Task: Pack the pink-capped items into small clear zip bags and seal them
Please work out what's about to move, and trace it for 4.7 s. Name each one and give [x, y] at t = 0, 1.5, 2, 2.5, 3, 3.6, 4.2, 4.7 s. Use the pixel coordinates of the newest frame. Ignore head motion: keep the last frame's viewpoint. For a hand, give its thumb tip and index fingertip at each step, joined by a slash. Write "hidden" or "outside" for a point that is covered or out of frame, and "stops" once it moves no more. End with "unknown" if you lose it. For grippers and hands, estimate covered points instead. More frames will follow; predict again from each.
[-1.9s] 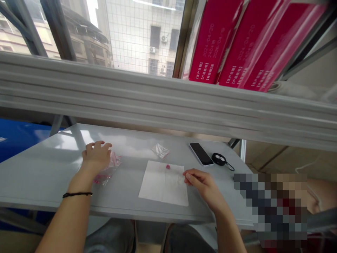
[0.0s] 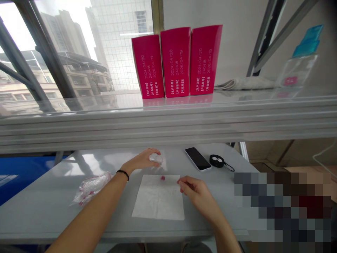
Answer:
small clear zip bag: [156, 158] [135, 179] [139, 182] stops
left hand: [159, 165]/[160, 155] [120, 168]/[125, 166] [126, 169]/[132, 167] stops
right hand: [180, 182]/[178, 189] [163, 178]/[161, 180] [164, 178]/[162, 179] [165, 180]/[161, 176] [170, 175]/[165, 173] [164, 173]/[162, 177] [166, 177]/[162, 181] [162, 172]/[159, 174]

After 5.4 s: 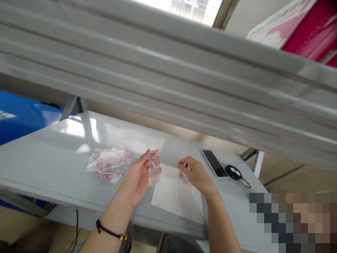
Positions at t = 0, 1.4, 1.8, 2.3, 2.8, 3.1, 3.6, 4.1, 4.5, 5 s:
right hand: [180, 165]/[177, 167] [187, 174]/[178, 169] [187, 175]/[178, 173] [183, 175]/[177, 173] [183, 175]/[178, 173] [184, 175]/[178, 174] [183, 175]/[178, 174] [182, 174]/[177, 172] [181, 174]/[176, 175] [182, 175]/[178, 175]

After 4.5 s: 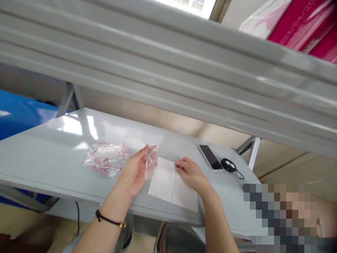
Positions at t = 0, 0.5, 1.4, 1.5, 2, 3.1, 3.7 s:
small clear zip bag: [151, 161] [151, 161] [152, 161] [152, 161] [151, 161] [160, 164] [173, 180]
bunch of tiny pink-capped items: [177, 167] [179, 167] [179, 166] [180, 166] [180, 167] [184, 162] [177, 172]
left hand: [149, 147]/[153, 147] [150, 147]/[153, 148] [149, 148]/[152, 148] [149, 148]/[152, 148] [150, 147]/[152, 148] [164, 156]/[165, 155] [179, 183]/[182, 170]
right hand: [178, 168]/[174, 168] [179, 168]/[176, 169] [179, 168]/[175, 169] [179, 168]/[176, 170] [180, 168]/[176, 170] [183, 164]/[179, 165] [179, 174]/[176, 173]

